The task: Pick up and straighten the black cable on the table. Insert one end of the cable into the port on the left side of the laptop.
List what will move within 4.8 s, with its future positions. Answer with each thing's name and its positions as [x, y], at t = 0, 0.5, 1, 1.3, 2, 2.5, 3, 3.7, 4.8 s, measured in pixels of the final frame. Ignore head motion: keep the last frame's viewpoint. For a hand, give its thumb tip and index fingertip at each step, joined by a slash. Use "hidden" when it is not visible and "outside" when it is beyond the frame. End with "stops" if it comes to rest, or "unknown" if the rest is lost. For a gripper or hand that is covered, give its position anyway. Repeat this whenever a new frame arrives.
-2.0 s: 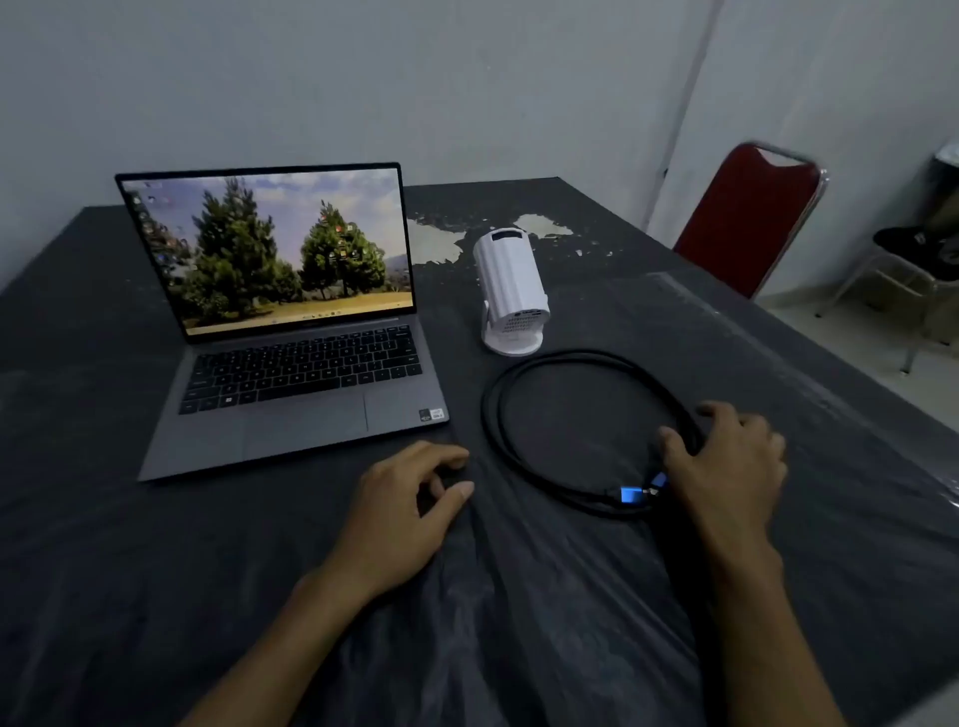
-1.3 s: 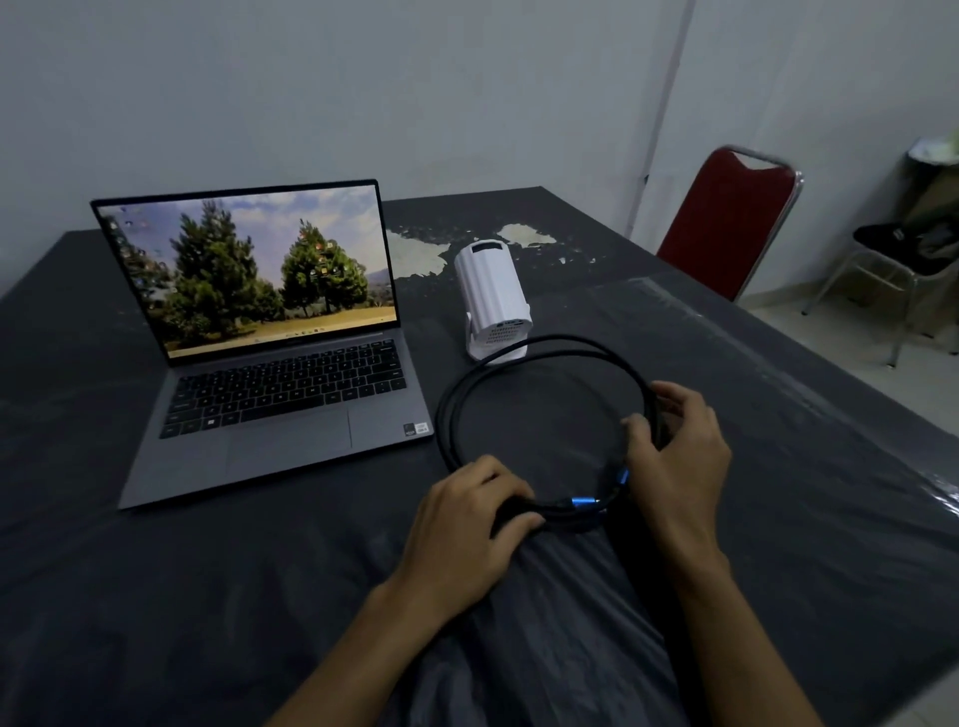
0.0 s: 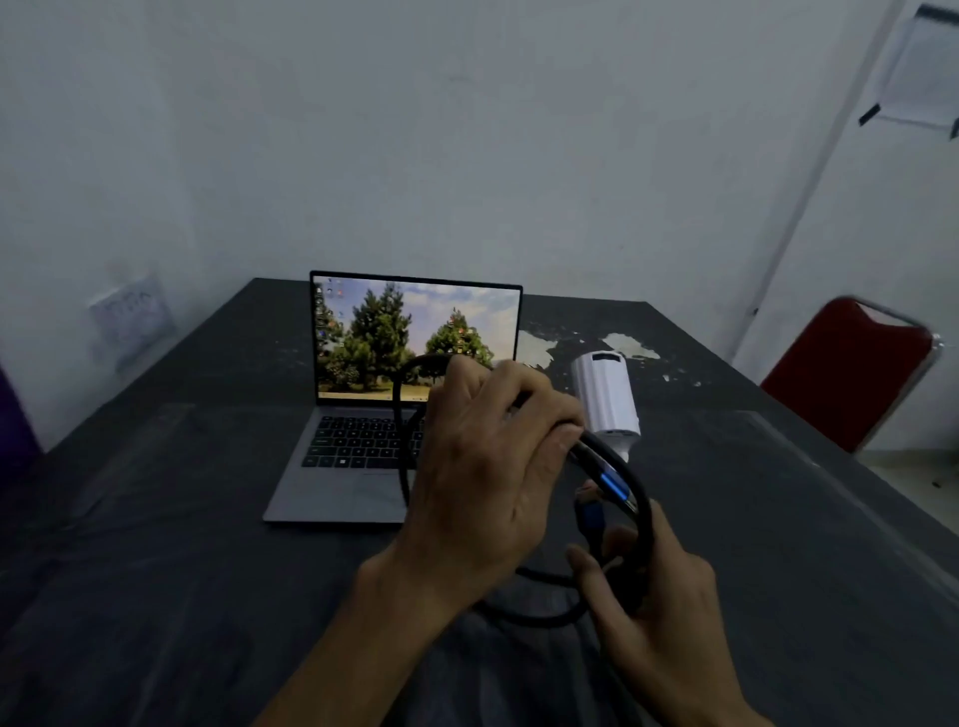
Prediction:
black cable with blue connectors: [532, 618] [460, 656] [246, 319] [171, 346] [165, 240] [117, 336] [149, 356] [199, 356] [226, 345]
left hand: [567, 412]/[567, 417] [460, 367]/[477, 372] [366, 355]/[369, 382] [262, 358]/[269, 366] outside [170, 426]/[172, 392] [231, 459]/[219, 454] [248, 471]/[255, 450] [290, 433]/[302, 421]
right hand: [572, 555]/[592, 483] [469, 435]/[484, 451] [344, 367]/[332, 408] [238, 389]/[240, 407] [212, 266]/[240, 284] [258, 351]/[271, 367] [287, 420]/[303, 391] [461, 464]/[487, 448] [466, 458]/[496, 440]

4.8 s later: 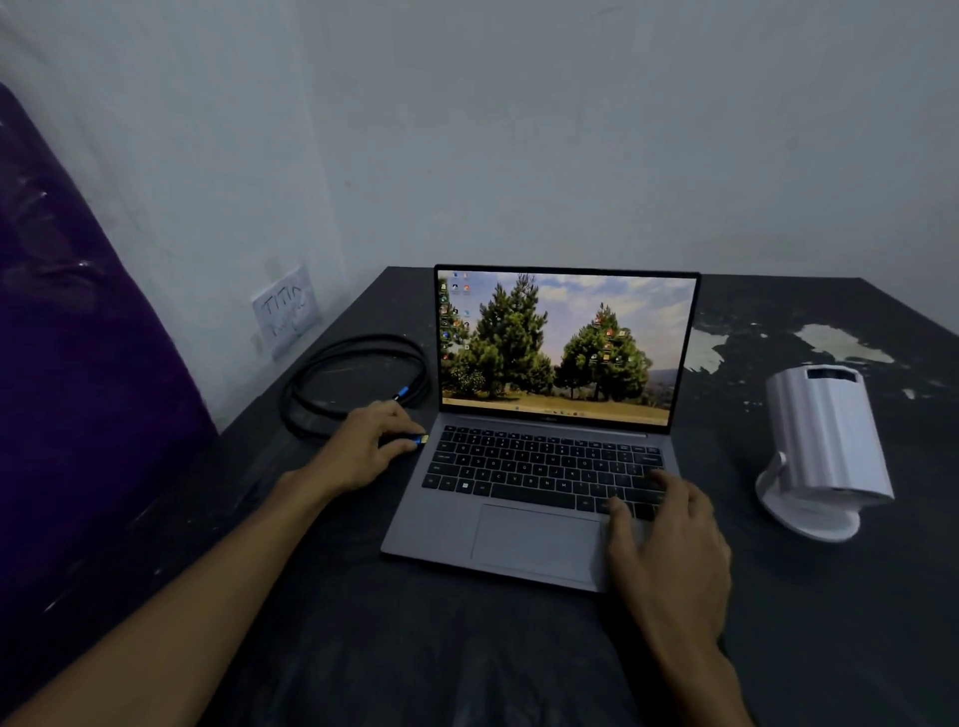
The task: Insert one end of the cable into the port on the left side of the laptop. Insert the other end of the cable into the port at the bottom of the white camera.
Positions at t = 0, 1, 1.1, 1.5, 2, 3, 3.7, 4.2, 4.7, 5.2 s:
black cable with blue connectors: [352, 348] [351, 344] [351, 345] [349, 342] [344, 343] [347, 236] [325, 186] [418, 166] [622, 442] [727, 581]
left hand: [412, 444]/[424, 430] [405, 443]/[414, 428] [405, 441]/[416, 429] [416, 421]/[416, 415] [420, 393]/[396, 388] [273, 299]/[304, 320] [216, 276]/[254, 284] [241, 300]/[284, 336] [322, 322]/[342, 321] [360, 311]/[380, 337]
right hand: [616, 504]/[655, 481] [611, 500]/[657, 467] [607, 495]/[657, 462] [607, 496]/[658, 465] [608, 496]/[654, 466] [591, 496]/[629, 464] [351, 472]/[348, 438] [514, 288]/[480, 290] [743, 292]/[725, 294] [803, 364]/[745, 359]

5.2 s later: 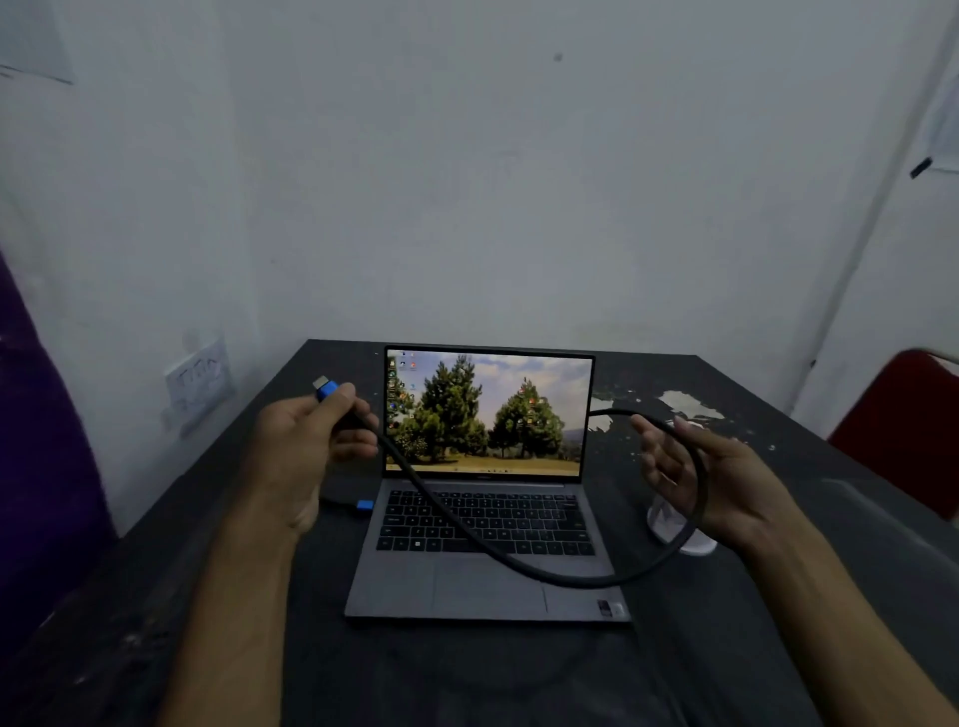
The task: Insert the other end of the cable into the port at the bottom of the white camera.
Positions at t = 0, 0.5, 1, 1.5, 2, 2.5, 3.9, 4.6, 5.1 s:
black cable with blue connectors: [644, 571] [719, 416] [787, 480] [824, 508] [820, 517] [827, 521] [829, 520] [820, 518] [808, 513]
left hand: [349, 388]/[368, 410] [529, 462]/[550, 470] [632, 542]/[639, 542] [700, 547]/[711, 547] [692, 471]/[643, 478] [710, 483]/[674, 497] [717, 491]/[677, 498] [720, 493]/[675, 501] [735, 495]/[674, 500]
right hand: [669, 421]/[634, 419] [757, 469]/[749, 457] [783, 578]/[813, 548] [720, 578]/[713, 547] [740, 571]/[728, 566] [748, 567]/[734, 562] [761, 574]/[752, 568] [757, 572]/[746, 567] [747, 569]/[737, 571]

